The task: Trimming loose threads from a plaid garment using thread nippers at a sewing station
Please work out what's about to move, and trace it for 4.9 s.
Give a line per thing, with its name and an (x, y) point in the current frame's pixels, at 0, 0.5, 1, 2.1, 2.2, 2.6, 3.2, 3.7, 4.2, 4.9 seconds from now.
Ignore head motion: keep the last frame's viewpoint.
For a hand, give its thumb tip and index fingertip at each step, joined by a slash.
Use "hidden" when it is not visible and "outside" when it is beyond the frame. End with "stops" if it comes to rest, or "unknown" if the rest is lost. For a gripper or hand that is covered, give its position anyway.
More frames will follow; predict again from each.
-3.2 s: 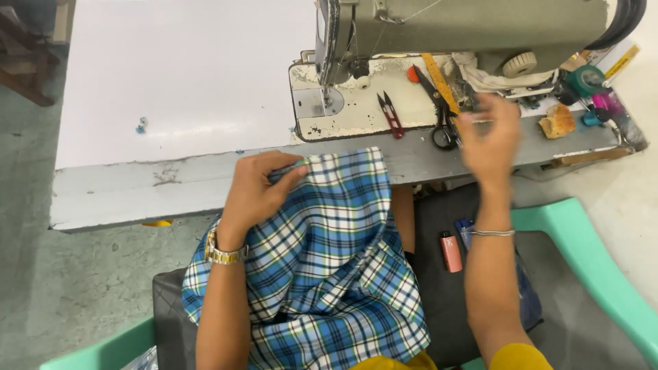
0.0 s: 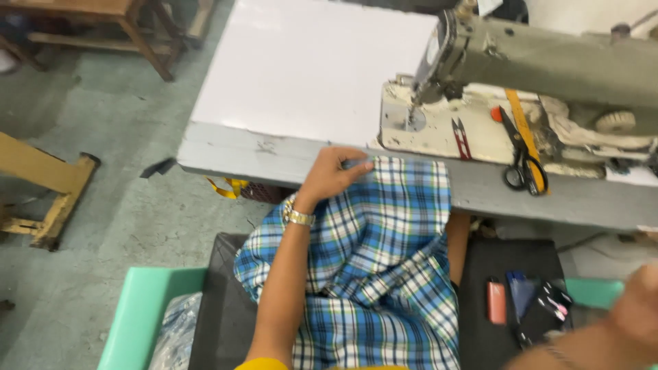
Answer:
blue plaid garment: (360, 262) (356, 254) (359, 263) (362, 282) (361, 279) (347, 266) (329, 225) (334, 224) (335, 221) (331, 217)
red thread nippers: (462, 140) (462, 140) (462, 140) (462, 140) (462, 140) (462, 140) (462, 140) (462, 140) (462, 140) (479, 149)
left hand: (373, 161)/(374, 164) (371, 165)/(372, 162) (393, 177)/(388, 181) (287, 213)/(275, 213) (264, 205)/(251, 208) (184, 157)/(181, 164) (190, 101)/(194, 100) (408, 163)/(413, 155) (432, 166)/(432, 160) (444, 162)/(444, 157)

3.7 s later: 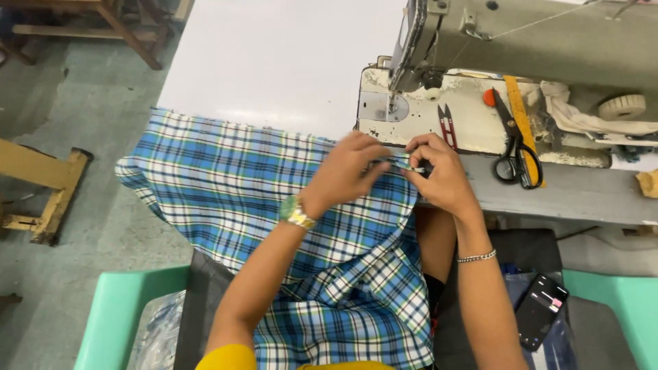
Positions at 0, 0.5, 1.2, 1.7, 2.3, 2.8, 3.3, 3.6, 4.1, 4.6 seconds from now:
blue plaid garment: (303, 231) (300, 231) (300, 225) (294, 224) stops
red thread nippers: (447, 126) (447, 126) (463, 142) (440, 152) (443, 155) (441, 156) (440, 157) (441, 155) (437, 156) (432, 157)
left hand: (381, 162)/(386, 154) (405, 167)/(405, 160) (421, 160)/(422, 154) (420, 156)/(422, 151) (417, 165)/(423, 156) (420, 163)/(424, 155) (421, 166)/(423, 159) (416, 163)/(421, 159) stops
right hand: (405, 170)/(416, 170) (443, 140)/(459, 130) (474, 145)/(462, 148) (436, 155)/(443, 154) (430, 159)/(445, 158) (432, 159)/(445, 159) (431, 160)/(443, 160) (433, 159)/(445, 160) (431, 160)/(444, 161) (428, 162)/(440, 160)

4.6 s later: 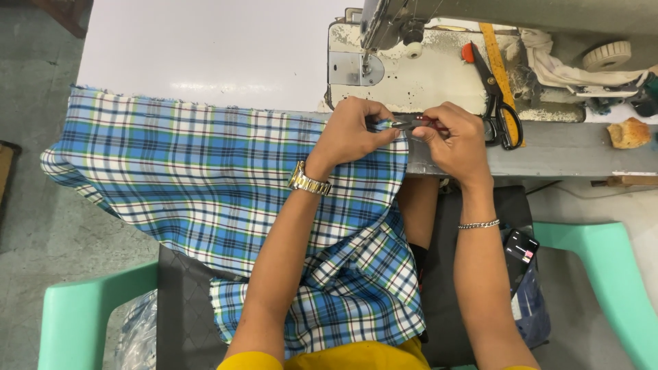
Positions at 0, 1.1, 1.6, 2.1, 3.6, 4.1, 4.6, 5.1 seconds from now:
red thread nippers: (412, 121) (412, 120) (410, 115) (409, 118) (403, 123) (399, 123) stops
left hand: (398, 134)/(397, 128) (395, 134)/(392, 124) (389, 124)/(390, 121) (385, 130)/(393, 121) (384, 135)/(393, 128) (384, 137)/(389, 135) stops
right hand: (409, 127)/(421, 124) (397, 124)/(401, 125) (407, 118)/(408, 120) (401, 122)/(410, 123) (396, 128)/(405, 127) (394, 130)/(403, 129) stops

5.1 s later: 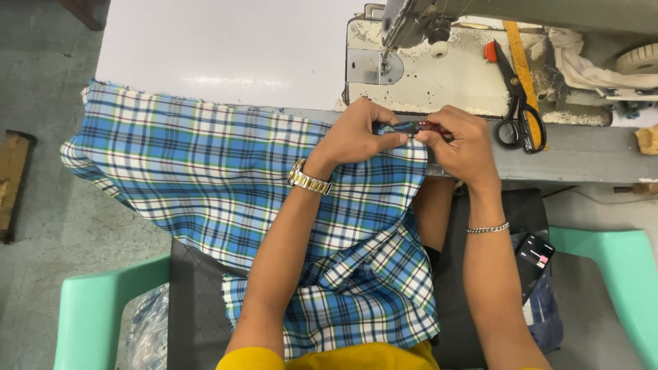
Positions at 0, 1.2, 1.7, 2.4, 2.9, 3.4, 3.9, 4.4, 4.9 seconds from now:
blue plaid garment: (278, 208) (277, 211) (280, 215) (279, 212) (292, 221) (294, 223) (301, 231) stops
red thread nippers: (419, 127) (424, 135) (424, 135) (458, 112) (431, 128) (455, 112) (425, 137) (415, 128) (410, 133)
left hand: (403, 139)/(404, 141) (407, 124)/(369, 140) (398, 134)/(400, 138) (413, 131)/(414, 130) (407, 153)/(412, 121) (405, 155)/(415, 115) (392, 148)/(393, 141) (389, 146)/(394, 140) (386, 150)/(395, 140)
right hand: (413, 134)/(424, 133) (492, 179)/(485, 173) (530, 245)/(541, 249) (442, 116)/(441, 111) (396, 141)/(404, 132) (431, 112)/(431, 109) (402, 143)/(410, 142) (416, 126)/(414, 126) (400, 138)/(408, 126)

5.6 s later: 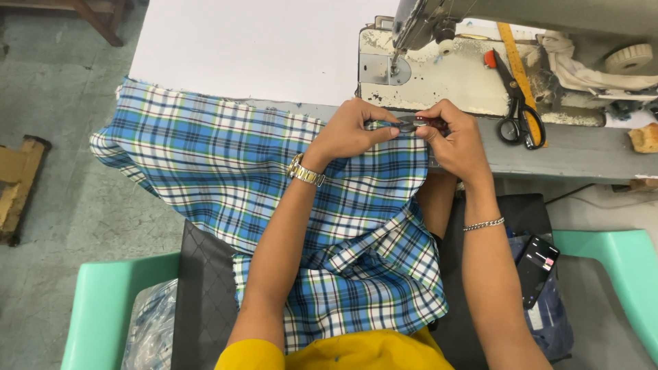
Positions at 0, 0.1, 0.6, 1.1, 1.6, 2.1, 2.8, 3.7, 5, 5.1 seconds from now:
red thread nippers: (417, 122) (416, 122) (418, 123) (418, 124) (416, 127) (420, 123) (455, 115) (420, 123) (416, 127) (415, 127)
right hand: (411, 126)/(417, 115) (411, 127)/(417, 116) (410, 128)/(418, 121) (411, 127)/(419, 122) (410, 131)/(418, 122) (414, 128)/(420, 120) (451, 109)/(444, 109) (414, 127)/(420, 118) (409, 133)/(421, 126) (408, 133)/(420, 126)

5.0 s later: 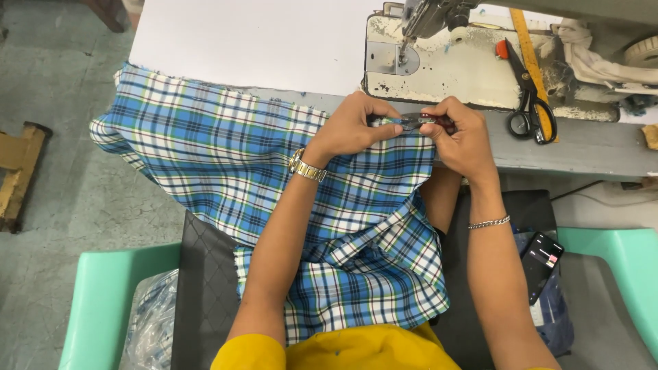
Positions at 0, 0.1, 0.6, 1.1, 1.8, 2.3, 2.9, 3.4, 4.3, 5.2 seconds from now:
blue plaid garment: (317, 206) (317, 206) (318, 206) (317, 206) (313, 202) (309, 203) (308, 206) (307, 204) (305, 207) (303, 207)
red thread nippers: (423, 119) (422, 120) (423, 120) (420, 120) (419, 122) (415, 122) (410, 119) stops
left hand: (401, 132)/(409, 126) (401, 131)/(410, 125) (400, 131)/(410, 126) (400, 129)/(406, 128) (398, 128)/(397, 126) (386, 124)/(393, 124) (382, 128)/(391, 124) (380, 127)/(387, 126) (379, 128)/(383, 125) (369, 127)/(389, 124)
right hand: (415, 125)/(427, 119) (414, 125)/(427, 118) (415, 125)/(428, 121) (411, 126)/(425, 119) (411, 125)/(423, 120) (405, 130)/(419, 118) (400, 127)/(414, 115) (398, 129)/(412, 117) (396, 124)/(408, 118) (400, 129)/(413, 118)

